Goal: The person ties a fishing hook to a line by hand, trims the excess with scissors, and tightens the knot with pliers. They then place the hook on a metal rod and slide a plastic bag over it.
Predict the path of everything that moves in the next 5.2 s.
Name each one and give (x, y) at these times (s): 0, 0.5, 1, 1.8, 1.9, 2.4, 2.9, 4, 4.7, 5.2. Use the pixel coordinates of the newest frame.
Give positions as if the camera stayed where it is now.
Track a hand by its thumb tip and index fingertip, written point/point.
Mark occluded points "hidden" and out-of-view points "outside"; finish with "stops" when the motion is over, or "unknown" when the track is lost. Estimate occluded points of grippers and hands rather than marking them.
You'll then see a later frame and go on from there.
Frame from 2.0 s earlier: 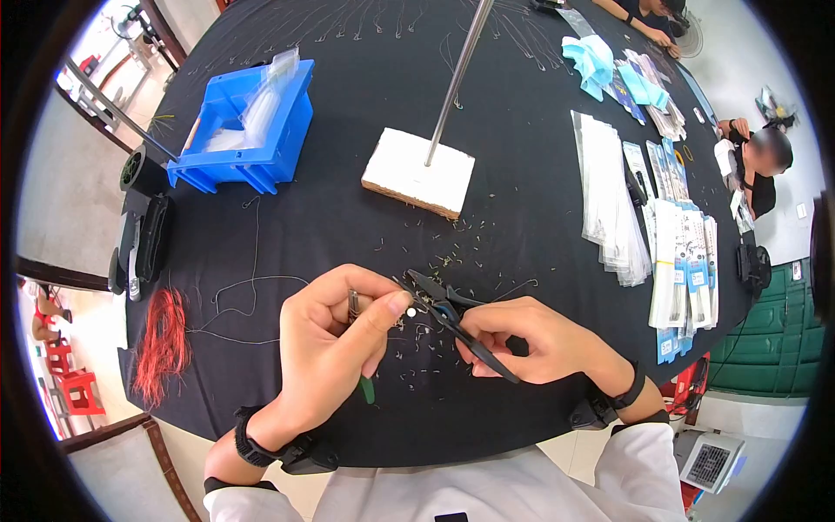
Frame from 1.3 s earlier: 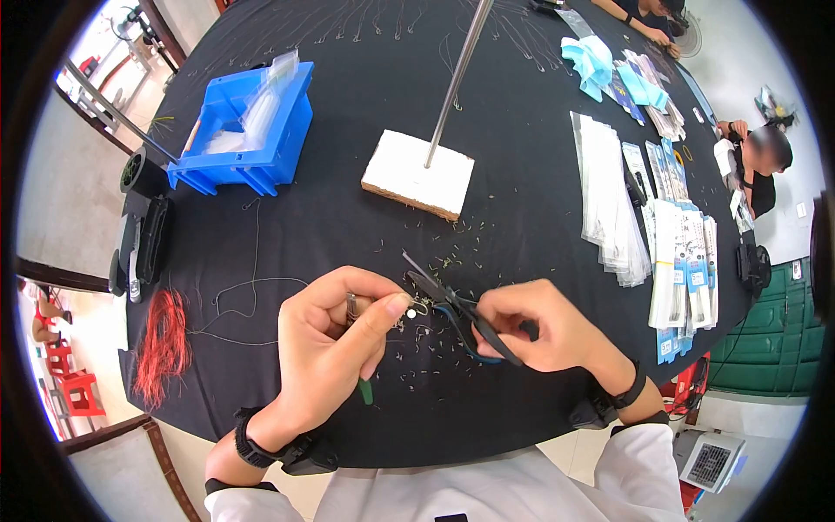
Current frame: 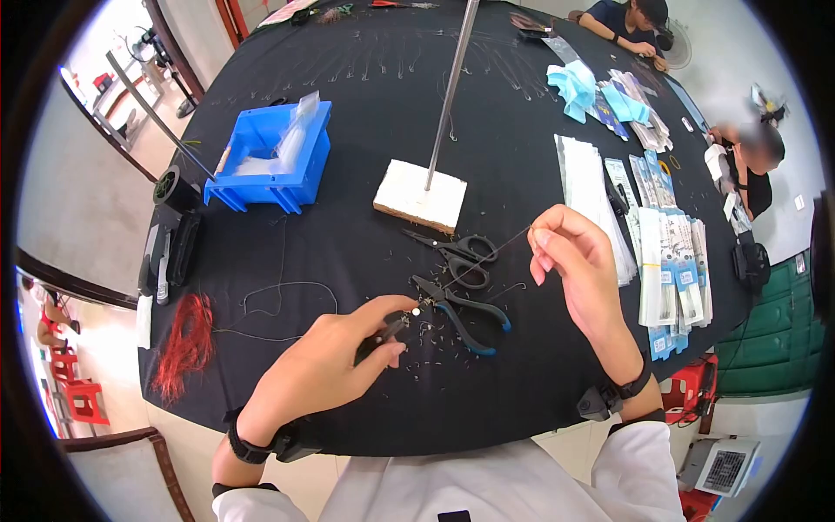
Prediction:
green-handled scissors: (374, 342) (332, 339) (295, 336) stops
fishing hook with line: (489, 256) (514, 246) (488, 333) (478, 339) (494, 317) (492, 307) (488, 354) (499, 105) (472, 95) (470, 96)
left hand: (393, 349)/(409, 306) (356, 338)/(357, 295) (482, 346)/(486, 327) (471, 424)/(478, 421) (460, 417)/(468, 415) (439, 339)/(448, 334) (469, 360)/(477, 345) (466, 200)/(484, 213) (446, 185)/(457, 191) (451, 195)/(461, 200)
right hand: (537, 234)/(536, 247) (536, 250)/(534, 260) (496, 337)/(500, 333) (479, 276)/(483, 275) (510, 262)/(513, 261) (526, 290)/(527, 283) (505, 357)/(501, 349) (527, 21)/(524, 35) outside outside

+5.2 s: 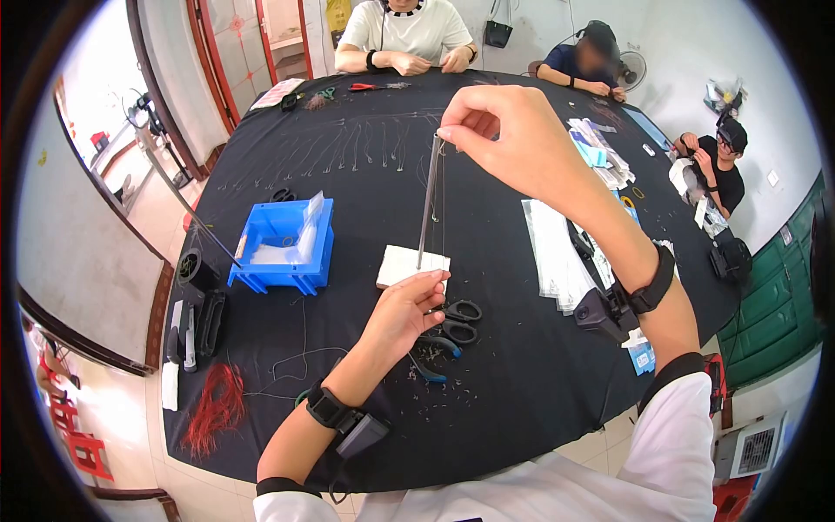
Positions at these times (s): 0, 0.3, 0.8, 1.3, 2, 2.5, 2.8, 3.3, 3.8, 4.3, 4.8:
fishing hook with line: (442, 202) (443, 202) (442, 197) (433, 200) (425, 201) (422, 204) stops
clear plastic bag: hidden hidden hidden hidden (315, 225) (275, 193) (392, 248) (370, 227) (370, 181) (400, 132) (413, 123)
left hand: (437, 273)/(445, 276) (438, 275)/(445, 275) (432, 270)/(438, 270) (302, 237)/(298, 221) (309, 225)/(309, 223) (273, 200)/(272, 195) (363, 197)/(375, 202) (403, 287)/(402, 285) (381, 187)/(386, 196) (410, 128)/(410, 139) (427, 145)/(422, 149)
right hand: (447, 131)/(455, 128) (449, 131)/(454, 133) (450, 253)/(444, 241) (427, 259)/(424, 267) (427, 261)/(426, 271) (427, 262)/(426, 271) (430, 280)/(427, 287) (425, 283)/(418, 289) (422, 279)/(422, 287) stops

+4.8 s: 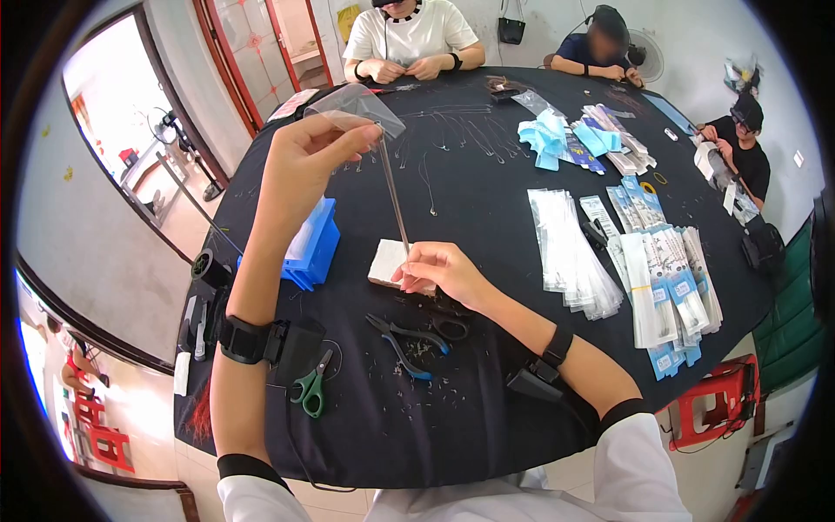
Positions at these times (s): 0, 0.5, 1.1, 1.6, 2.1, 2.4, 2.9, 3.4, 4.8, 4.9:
fishing hook with line: (397, 192) (403, 180) (406, 178) (406, 179) (405, 177) (404, 178) (403, 178) (405, 176) hidden hidden
clear plastic bag: (355, 110) (390, 149) (394, 158) (395, 158) (393, 159) (391, 159) (391, 159) (399, 168) hidden hidden
left hand: (368, 128)/(371, 134) (407, 229)/(400, 215) (420, 224)/(423, 219) (418, 230)/(420, 226) (420, 233)/(419, 231) (420, 234)/(421, 232) (419, 233)/(419, 233) (422, 241)/(421, 238) unknown
right hand: (407, 266)/(407, 275) (426, 241)/(425, 251) (427, 237)/(424, 249) (428, 240)/(422, 253) (427, 241)/(423, 257) (428, 241)/(422, 255) (427, 242)/(420, 253) (443, 206)/(444, 205) unknown

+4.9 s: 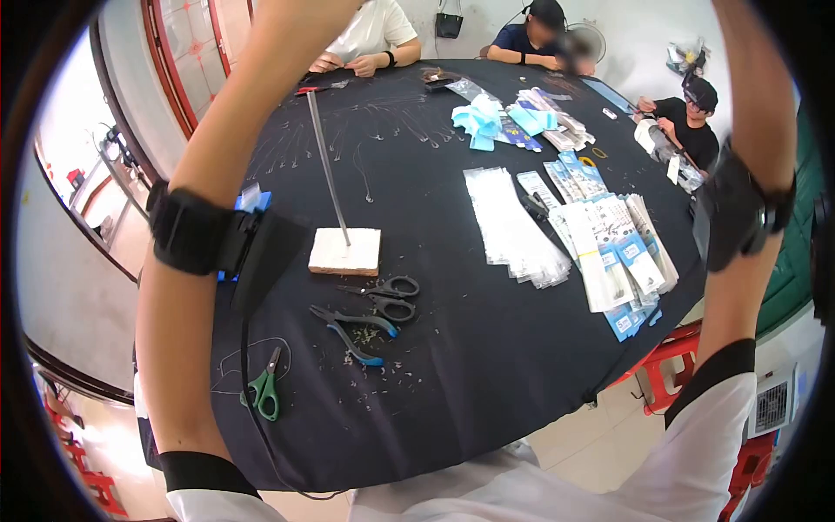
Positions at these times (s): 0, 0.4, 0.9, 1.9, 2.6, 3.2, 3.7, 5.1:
clear plastic bag: hidden (504, 156) (487, 207) hidden hidden hidden hidden hidden
fishing hook with line: (361, 172) (361, 172) (361, 172) (350, 181) (317, 329) (296, 322) (303, 329) (307, 340)
left hand: outside (440, 183)/(461, 117) (284, 363)/(285, 332) (265, 331)/(268, 310) (331, 373)/(333, 364) (309, 353)/(320, 350) (312, 353)/(322, 353) (319, 359)/(324, 357)

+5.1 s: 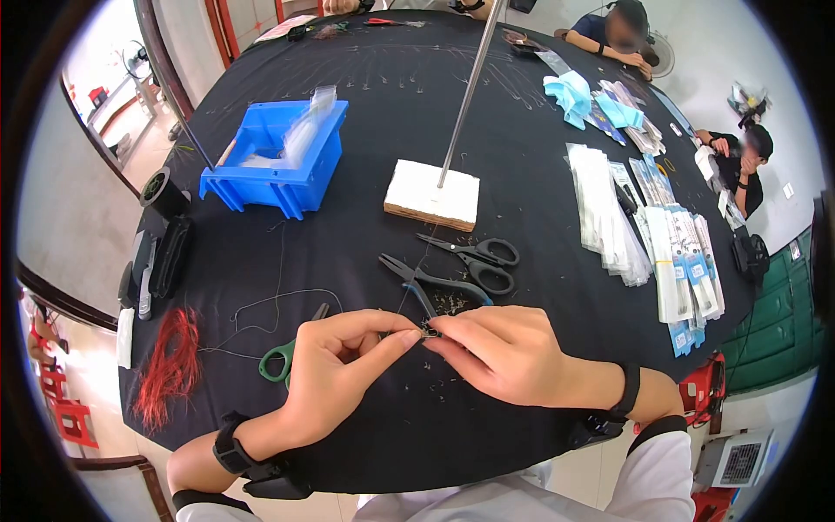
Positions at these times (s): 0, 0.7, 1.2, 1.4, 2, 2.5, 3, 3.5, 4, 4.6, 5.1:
fishing hook with line: (420, 313) (443, 318) (457, 332) (463, 338) (485, 359) (470, 328) (504, 316) (498, 351) (491, 392) (592, 305) (553, 292)
left hand: (407, 336)/(410, 332) (413, 338)/(420, 320) (411, 332)/(423, 310) (409, 332)/(420, 311) (420, 365)/(433, 325) (452, 431)/(465, 441) (533, 406)/(526, 457) (562, 210)/(649, 303) (495, 131)/(541, 121) (503, 334)/(509, 361) (483, 357)/(486, 388)
right hand: (437, 345)/(443, 326) (480, 325)/(481, 328) (763, 168)/(749, 161) (807, 199)/(801, 184) (503, 367)/(503, 371) (500, 325)/(506, 327) (517, 252)/(523, 263) (475, 321)/(482, 325) (516, 433)/(519, 431) (674, 301)/(658, 321) (618, 259)/(613, 281)

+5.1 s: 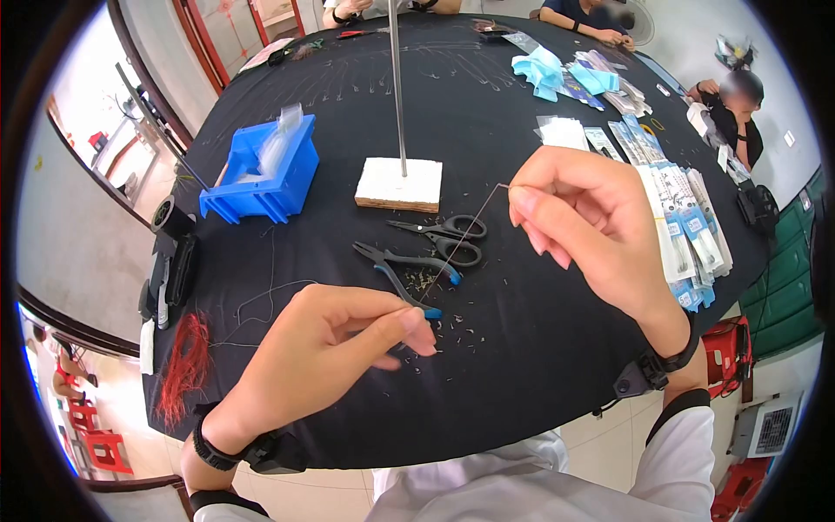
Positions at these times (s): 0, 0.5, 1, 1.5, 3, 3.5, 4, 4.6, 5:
blue-handled pliers: (402, 270) (402, 270) (402, 270) (402, 270) (378, 220) (375, 229) (375, 243) stops
fishing hook with line: (462, 240) (429, 264) (446, 313) (434, 326) (382, 264) (390, 273) (377, 267) (391, 273) (388, 277)
left hand: (407, 308)/(424, 344) (315, 233)/(362, 264) (414, 294)/(438, 305) (423, 326)/(441, 346) (363, 274)/(381, 283) (379, 296)/(380, 284) (365, 284)/(375, 287) (381, 300)/(381, 287) (379, 294)/(383, 288)
right hand: (522, 197)/(525, 221) (481, 269)/(483, 270) (460, 357)/(452, 349) (461, 326)/(464, 324) (403, 261)/(398, 266) (397, 276)/(396, 275) (408, 273)/(403, 269) (401, 278)/(401, 272) (394, 276)/(400, 275)

